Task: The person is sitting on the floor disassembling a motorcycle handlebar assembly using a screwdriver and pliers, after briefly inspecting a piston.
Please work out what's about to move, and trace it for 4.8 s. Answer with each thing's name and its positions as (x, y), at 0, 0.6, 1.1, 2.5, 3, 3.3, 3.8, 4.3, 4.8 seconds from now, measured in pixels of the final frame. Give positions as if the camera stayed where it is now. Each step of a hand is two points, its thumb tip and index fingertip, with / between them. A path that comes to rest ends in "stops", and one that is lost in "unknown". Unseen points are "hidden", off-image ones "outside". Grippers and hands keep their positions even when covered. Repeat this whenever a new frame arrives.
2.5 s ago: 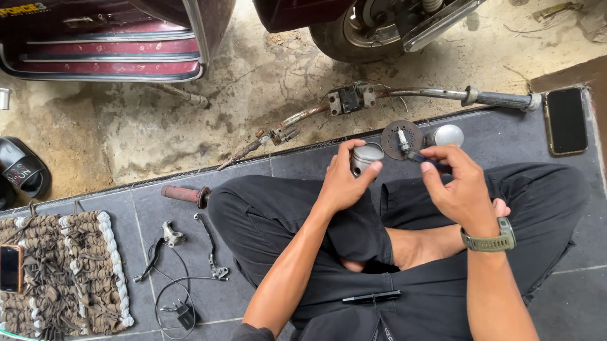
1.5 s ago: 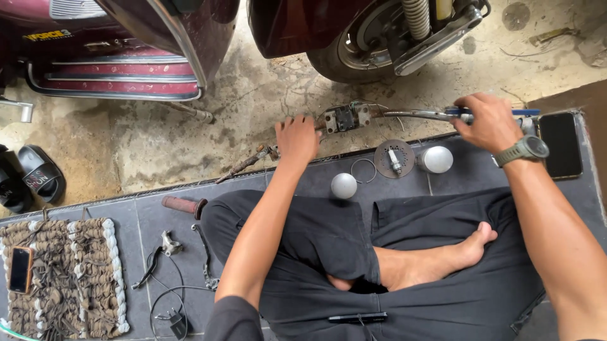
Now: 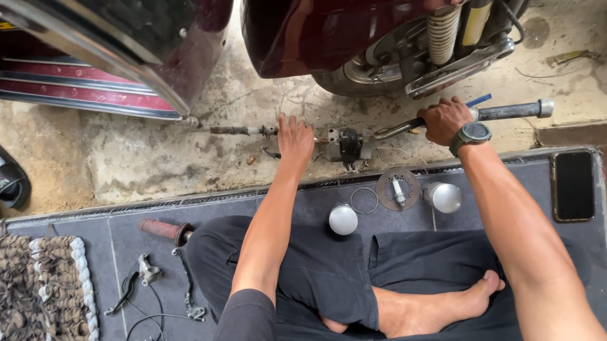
blue-handled brush: (455, 110) (454, 106) (455, 103) (450, 108) (449, 106) (447, 107) (448, 113) (450, 120) (450, 123)
left hand: (304, 131)/(304, 140) (306, 123)/(306, 128) (308, 120)/(306, 123) stops
right hand: (428, 127)/(424, 122) (429, 117)/(423, 106) (428, 116)/(426, 113) (424, 117)/(421, 112) (425, 117)/(427, 120) (422, 118)/(420, 113) (428, 119)/(422, 108) (423, 122)/(425, 117) (423, 127)/(423, 118)

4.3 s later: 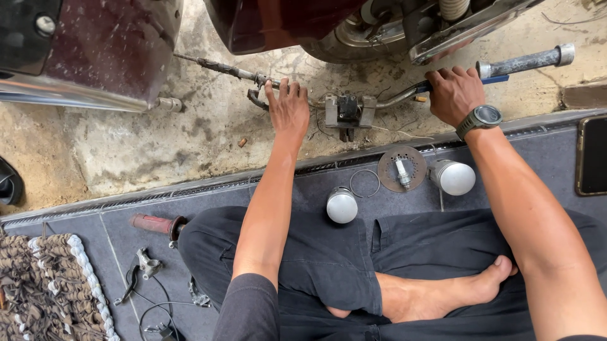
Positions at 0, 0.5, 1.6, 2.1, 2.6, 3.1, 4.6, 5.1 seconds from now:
metal motorcycle handlebar with center clamp: (348, 109) (347, 110) (348, 108) (348, 109) (348, 109) (349, 108) (351, 95) (350, 93)
blue-handled brush: (464, 83) (464, 87) (460, 87) (459, 87) (460, 86) (458, 84) (453, 91) (455, 91)
left hand: (303, 93)/(302, 93) (302, 95)/(302, 93) (302, 104)/(303, 92) (302, 103)/(303, 92) (301, 104)/(303, 92) (302, 104)/(304, 93) (307, 112)/(314, 82) (345, 123)/(337, 100)
right hand: (432, 87)/(434, 81) (432, 94)/(432, 82) (431, 88)/(424, 75) (431, 88)/(425, 74) (431, 89)/(425, 74) (430, 84)/(424, 71) (426, 89)/(424, 81) (427, 89)/(425, 79)

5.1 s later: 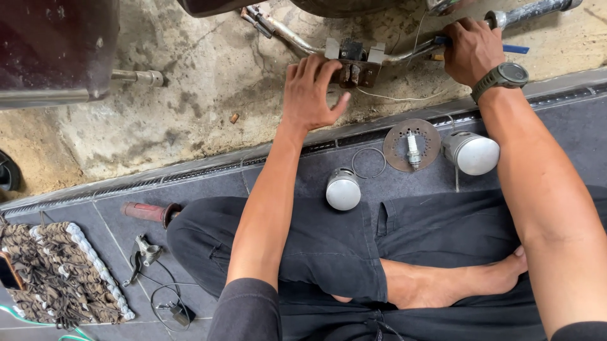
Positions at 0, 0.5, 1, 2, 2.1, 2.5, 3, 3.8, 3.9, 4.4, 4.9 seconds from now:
metal motorcycle handlebar with center clamp: (353, 54) (353, 54) (352, 52) (352, 53) (354, 53) (352, 54) (355, 55) (353, 65) stops
blue-handled brush: (482, 45) (481, 45) (482, 44) (483, 42) (480, 46) (459, 44) (396, 55) (390, 47) (393, 37) (395, 28) (396, 27)
left hand: (348, 93)/(337, 65) (355, 88)/(345, 64) (343, 89)/(319, 54) (296, 44)/(282, 42) (302, 39)/(285, 40) (317, 86)/(320, 67) (327, 66)/(325, 66) (324, 59)/(332, 47) (324, 56)/(322, 46) (316, 51)/(313, 42) (336, 51)/(310, 40)
right hand: (447, 43)/(445, 30) (449, 42)/(445, 29) (448, 44)/(445, 28) (454, 49)/(446, 32) (436, 56)/(439, 31) (432, 53)/(423, 34) (379, 66)/(385, 77) (397, 60)/(387, 60) (389, 53)/(395, 55) (382, 41)/(383, 30) (380, 38)/(379, 37)

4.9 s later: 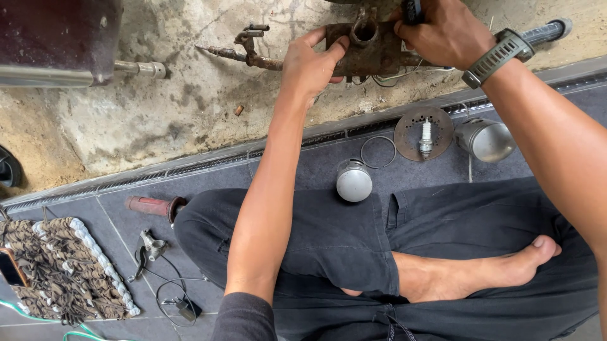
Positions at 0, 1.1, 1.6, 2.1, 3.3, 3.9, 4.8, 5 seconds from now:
metal motorcycle handlebar with center clamp: (364, 53) (368, 55) (367, 55) (367, 56) (369, 62) (377, 83) (380, 124) (378, 123)
blue-handled brush: (414, 13) (419, 22) (420, 24) (420, 23) (417, 30) (430, 70) (459, 161) (457, 162)
left hand: (351, 39)/(322, 29) (351, 40)/(327, 31) (342, 36)/(331, 29) (343, 36)/(330, 28) (310, 58)/(325, 70) (314, 71)/(321, 76) (312, 110)/(311, 105) (316, 100)/(312, 103)
right hand: (397, 25)/(395, 24) (401, 31)/(406, 42) (401, 31)/(405, 45) (402, 31)/(401, 42) (401, 37)/(414, 50) (419, 76)/(417, 64) (424, 146)/(424, 130) (422, 147)/(421, 135)

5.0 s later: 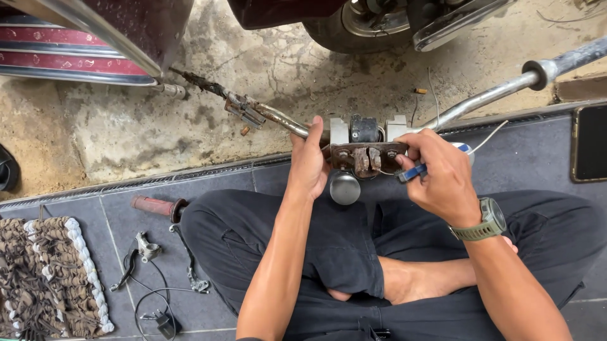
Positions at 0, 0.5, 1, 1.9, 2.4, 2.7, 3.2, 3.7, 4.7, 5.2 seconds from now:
blue-handled brush: (427, 166) (431, 175) (434, 176) (436, 173) (437, 173) (439, 172) (440, 170) stops
left hand: (317, 117)/(312, 123) (329, 122)/(318, 121) (327, 130)/(313, 131) (328, 127)/(316, 129) stops
right hand: (400, 154)/(399, 144) (401, 165)/(397, 155) (410, 168)/(401, 160) (410, 163)/(404, 155) (411, 162)/(405, 154) (411, 162)/(405, 153) (413, 158)/(407, 150) (414, 157)/(408, 149) (418, 155)/(409, 146) (416, 158)/(408, 152)

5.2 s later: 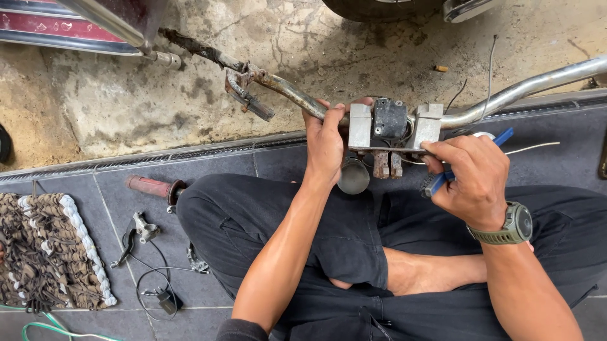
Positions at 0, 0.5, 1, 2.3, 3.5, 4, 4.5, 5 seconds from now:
metal motorcycle handlebar with center clamp: (391, 121) (390, 123) (391, 122) (395, 126) (402, 116) (406, 108) (421, 105) (422, 102)
blue-handled brush: (465, 164) (464, 165) (468, 164) (543, 127) (572, 136) (565, 128) (544, 119) (540, 113)
left hand: (339, 108)/(326, 109) (341, 108)/(325, 108) (340, 108)/(326, 109) (347, 113)/(337, 117) (346, 105)/(335, 108) (348, 105)/(336, 107) (358, 118)/(347, 116) (360, 122)/(355, 119)
right hand: (435, 151)/(427, 144) (440, 151)/(425, 149) (436, 150)/(426, 146) (528, 84)/(527, 116) (569, 96)/(580, 77) (569, 89)/(574, 71) (567, 78)/(559, 61) (558, 76)/(549, 63)

